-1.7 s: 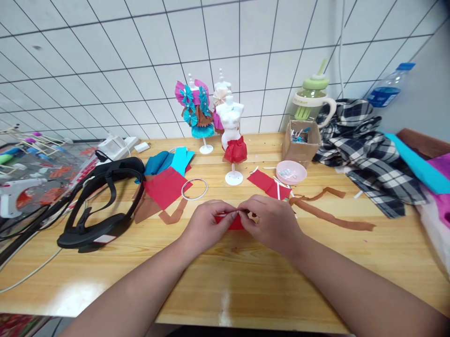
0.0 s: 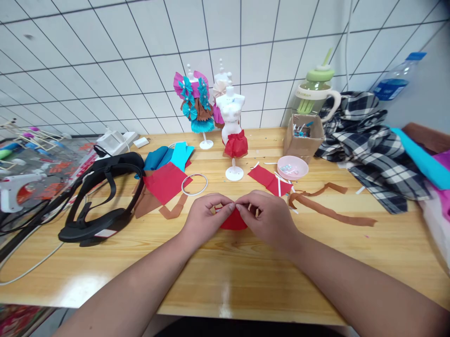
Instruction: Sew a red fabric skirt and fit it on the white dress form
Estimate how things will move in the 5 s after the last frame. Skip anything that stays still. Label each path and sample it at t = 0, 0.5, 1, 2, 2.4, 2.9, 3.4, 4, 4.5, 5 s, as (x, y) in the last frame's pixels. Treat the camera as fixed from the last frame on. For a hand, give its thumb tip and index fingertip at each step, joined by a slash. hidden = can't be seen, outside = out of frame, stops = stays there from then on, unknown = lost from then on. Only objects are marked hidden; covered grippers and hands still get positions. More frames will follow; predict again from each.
red fabric piece with taped edge: (233, 220) (232, 218) (234, 218) (237, 215) (233, 215) (233, 200) (251, 190) (240, 202) (239, 211) (238, 215)
white tape backing strip: (234, 203) (237, 200) (235, 201) (255, 187) (265, 180) (261, 182) stops
white tape backing strip: hidden hidden hidden hidden hidden (220, 200) (240, 187) (232, 193) (236, 198) (236, 202)
left hand: (235, 205)/(235, 212) (231, 205)/(235, 209) (233, 206)/(236, 211) (237, 205)/(242, 201) (232, 200)/(235, 190) (221, 191)/(220, 175) (242, 205)/(244, 200) (237, 201)/(236, 204) (239, 206)/(239, 208) (238, 209)/(239, 210)
right hand: (241, 207)/(236, 208) (240, 208)/(234, 208) (241, 205)/(238, 204) (263, 185)/(263, 186) (277, 178)/(266, 167) (229, 210)/(227, 197) (253, 183)/(249, 180) (253, 192)/(249, 188) (244, 204)/(241, 205) (244, 205)/(244, 209)

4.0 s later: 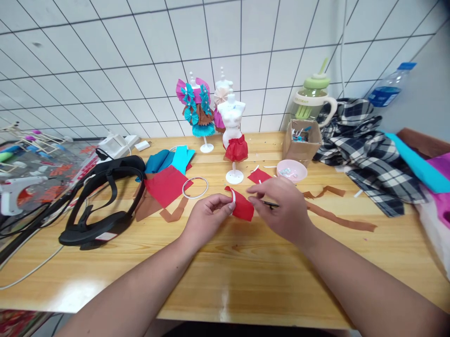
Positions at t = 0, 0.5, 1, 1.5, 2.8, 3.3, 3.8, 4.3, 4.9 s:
red fabric piece with taped edge: (241, 205) (239, 214) (239, 218) (239, 217) (236, 215) (237, 214) (237, 220) (236, 211) (237, 213)
white tape backing strip: (233, 197) (237, 201) (237, 205) (237, 203) (234, 200) (236, 200) (236, 206) (235, 199) (237, 202)
right hand: (253, 195)/(250, 192) (244, 207)/(242, 208) (245, 208)/(245, 212) (243, 209)/(242, 211) (241, 209)/(238, 207) (241, 209)/(239, 208) (245, 211)/(242, 212) (246, 208)/(241, 205) (246, 206)/(241, 205)

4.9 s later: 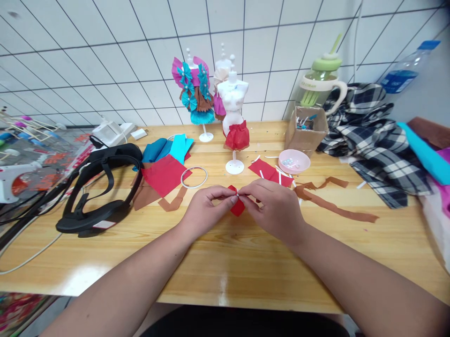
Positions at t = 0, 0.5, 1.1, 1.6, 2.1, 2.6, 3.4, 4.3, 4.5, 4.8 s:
red fabric piece with taped edge: (236, 203) (236, 205) (235, 204) (234, 202) (235, 208) (237, 204) (228, 186) (247, 212) (248, 206) (247, 204)
white tape backing strip: (237, 192) (237, 192) (237, 190) (235, 192) (235, 196) (238, 194) (262, 175) (249, 176) (245, 176) (245, 176)
left hand: (239, 198)/(241, 200) (239, 199)/(241, 200) (234, 199)/(237, 203) (233, 200)/(236, 204) (234, 200)/(237, 205) (236, 200)/(238, 201) (215, 178)/(216, 176) (243, 204)/(241, 206) (242, 203)/(238, 204) (239, 199)/(240, 202)
right hand: (246, 196)/(241, 195) (244, 197)/(245, 198) (243, 200)/(240, 199) (242, 201)/(239, 200) (243, 199)/(238, 200) (244, 197)/(243, 199) (273, 172)/(267, 164) (244, 200)/(249, 200) (246, 197)/(250, 197) (248, 193)/(250, 194)

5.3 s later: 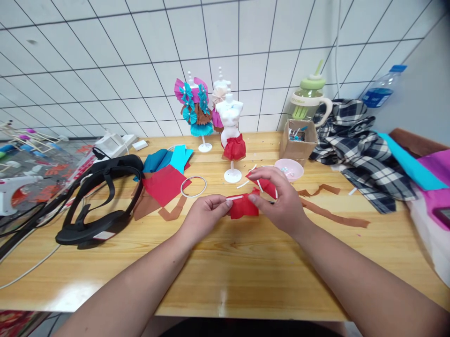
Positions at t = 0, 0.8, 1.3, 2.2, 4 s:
red fabric piece with taped edge: (243, 206) (241, 218) (239, 217) (236, 217) (209, 210)
left hand: (235, 202)/(234, 210) (237, 212)/(243, 218) (236, 211)/(241, 217) (234, 212)/(238, 220) (205, 192)/(209, 193)
right hand: (249, 196)/(249, 182) (241, 210)/(239, 210) (241, 207)/(239, 209) (240, 208)/(239, 210) (254, 192)/(249, 184)

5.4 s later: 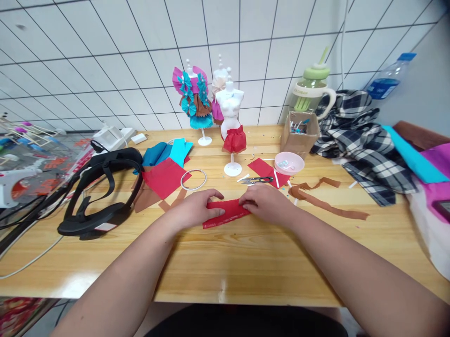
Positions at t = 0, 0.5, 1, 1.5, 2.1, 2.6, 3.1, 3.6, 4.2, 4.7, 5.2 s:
red fabric piece with taped edge: (226, 213) (230, 202) (236, 203) (235, 201) (236, 199) (235, 200) (235, 200) (225, 201) stops
long brown fabric strip: (314, 200) (314, 200) (314, 200) (314, 200) (308, 196) (308, 196) (304, 157) (249, 202) (235, 209) (260, 190) (247, 241)
left hand: (224, 212)/(223, 200) (216, 198)/(213, 187) (231, 210)/(236, 202) (230, 202)/(233, 195) (224, 196)/(229, 194) (224, 195)/(228, 194) (226, 196)/(229, 194) (241, 211)/(243, 180) (223, 186)/(224, 178) (207, 177)/(203, 173) (225, 272)/(224, 262)
right hand: (246, 204)/(241, 206) (249, 200)/(248, 200) (251, 206)/(248, 201) (265, 183)/(267, 186) (296, 183)/(309, 189) (301, 178)/(310, 185) (317, 140)/(312, 144) (247, 194)/(242, 198) (240, 211)/(236, 214) (295, 209)/(282, 204) (263, 241)/(262, 242)

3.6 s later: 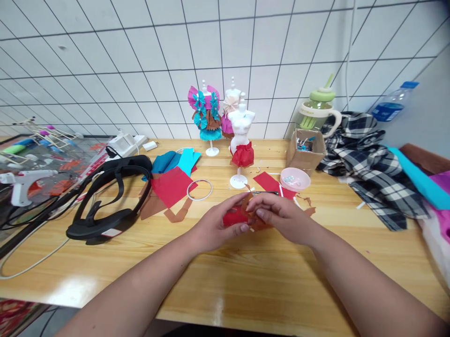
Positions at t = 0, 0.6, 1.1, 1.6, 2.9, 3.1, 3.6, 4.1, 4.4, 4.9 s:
long brown fabric strip: (259, 219) (244, 225) (269, 207) (254, 258) (281, 245) (308, 238) (305, 239) (312, 240) (310, 240) (294, 239)
short brown fabric strip: (176, 217) (176, 217) (176, 217) (176, 217) (176, 217) (176, 217) (176, 217) (176, 217) (176, 217) (187, 213)
left hand: (249, 227)/(252, 195) (231, 199)/(232, 191) (216, 190)/(212, 185) (231, 291)/(230, 279) (226, 205)/(227, 205) (225, 215)/(228, 211) (232, 235)/(232, 229) (226, 233)/(224, 234) (221, 231)/(216, 236) (217, 219)/(210, 222)
right hand: (255, 209)/(250, 213) (248, 227)/(243, 229) (303, 228)/(290, 222) (269, 259)/(268, 260) (240, 222)/(241, 223) (238, 234)/(236, 235) (238, 234)/(236, 233) (243, 229)/(244, 230) (244, 230)/(246, 230) (263, 219)/(261, 217)

